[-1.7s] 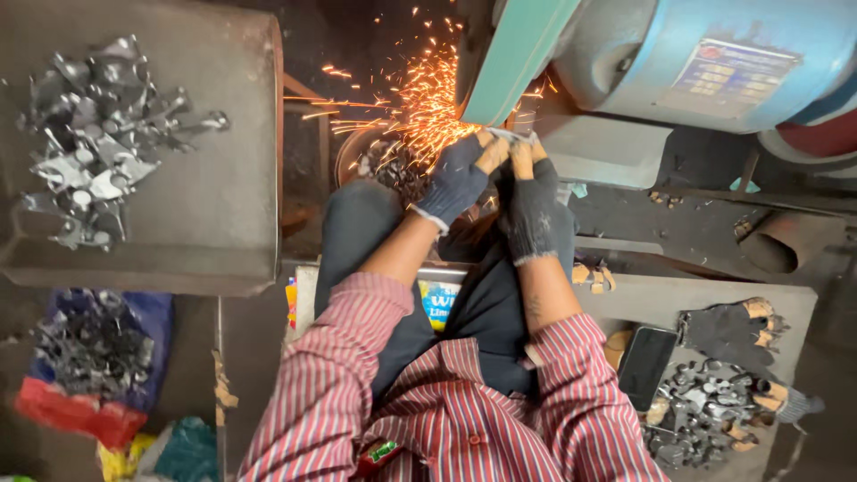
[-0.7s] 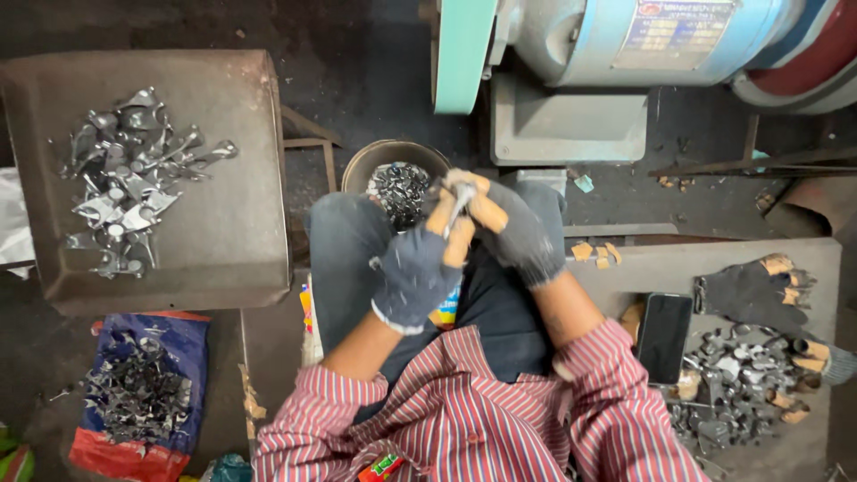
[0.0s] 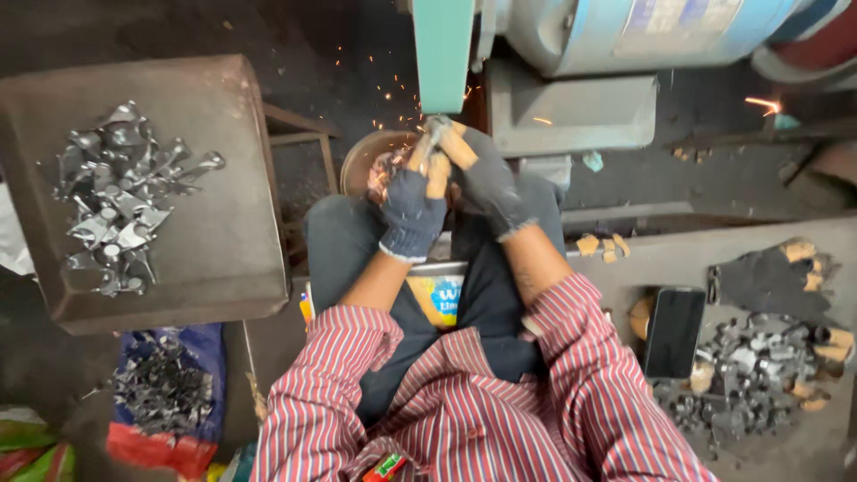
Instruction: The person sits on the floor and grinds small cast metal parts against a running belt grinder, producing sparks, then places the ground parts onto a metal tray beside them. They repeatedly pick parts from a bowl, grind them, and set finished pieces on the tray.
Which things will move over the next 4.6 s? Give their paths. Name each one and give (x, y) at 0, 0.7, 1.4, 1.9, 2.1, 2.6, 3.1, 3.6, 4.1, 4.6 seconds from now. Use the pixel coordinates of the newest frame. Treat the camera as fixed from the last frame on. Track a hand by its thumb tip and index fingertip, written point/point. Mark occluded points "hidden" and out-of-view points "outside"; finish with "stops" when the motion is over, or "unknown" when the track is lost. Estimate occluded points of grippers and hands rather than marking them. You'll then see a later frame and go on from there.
small cast metal part: (434, 134) (462, 176) (456, 116) (445, 127) (457, 124) (447, 116) (462, 115) (478, 117) (462, 168) (447, 129)
left hand: (442, 173)/(433, 164) (460, 198)/(452, 182) (453, 136)/(448, 129) (453, 141)/(446, 127) (446, 141)/(462, 133) (438, 124)/(442, 118) (459, 120)/(458, 121) (479, 117)/(475, 121) (463, 208)/(455, 152) (462, 154)/(466, 127)
right hand: (441, 133)/(425, 145) (454, 184)/(458, 170) (457, 127)/(465, 133) (461, 125)/(439, 125) (450, 133)/(453, 131) (453, 121)/(452, 122) (473, 117)/(463, 118) (489, 117)/(475, 121) (460, 193)/(471, 176) (439, 137)/(431, 132)

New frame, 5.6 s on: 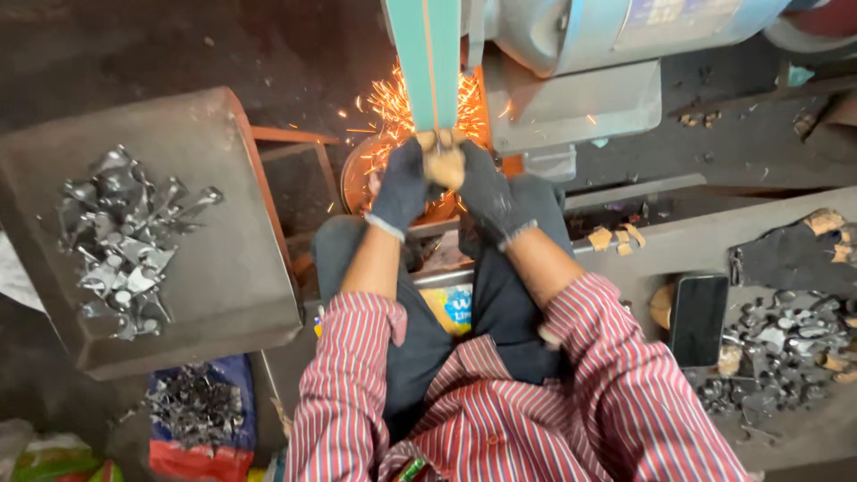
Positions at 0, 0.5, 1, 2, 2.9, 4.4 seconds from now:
small cast metal part: (441, 139) (445, 157) (454, 186) (490, 101) hidden hidden
small cast metal part: (201, 202) (201, 202) (201, 202) (201, 202) (441, 211) (477, 128)
left hand: (438, 139)/(453, 130) (450, 162)/(466, 148) (470, 217)/(474, 168) (500, 115)/(499, 123) (444, 224)/(429, 197) (471, 145)/(478, 140)
right hand: (425, 146)/(427, 142) (440, 194)/(432, 151) (463, 176)/(450, 156) (490, 80)/(472, 88) (459, 193)/(436, 190) (489, 137)/(485, 113)

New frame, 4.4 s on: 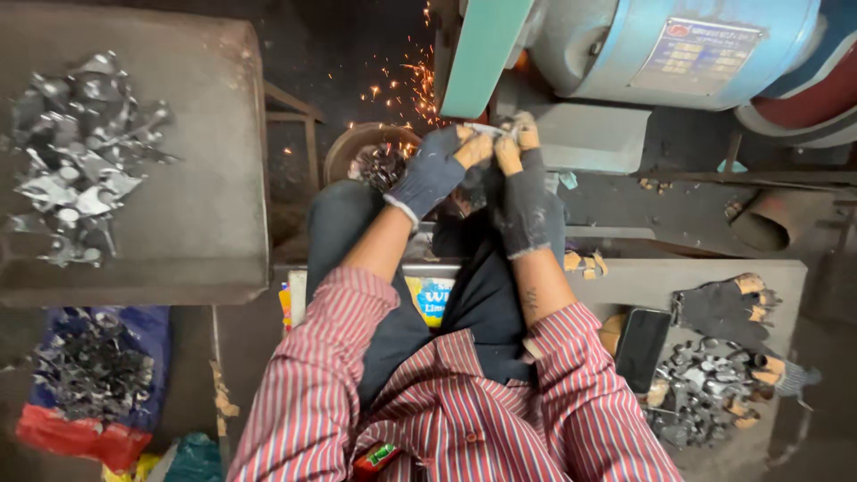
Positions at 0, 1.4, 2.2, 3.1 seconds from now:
small cast metal part: (490, 131) (466, 124) (476, 123) (474, 155)
left hand: (479, 146)/(485, 144) (452, 145)/(468, 149) (476, 128)/(472, 130) (493, 190)/(502, 159)
right hand: (500, 141)/(498, 120) (455, 133)/(454, 134) (495, 129)/(483, 131) (479, 178)/(462, 142)

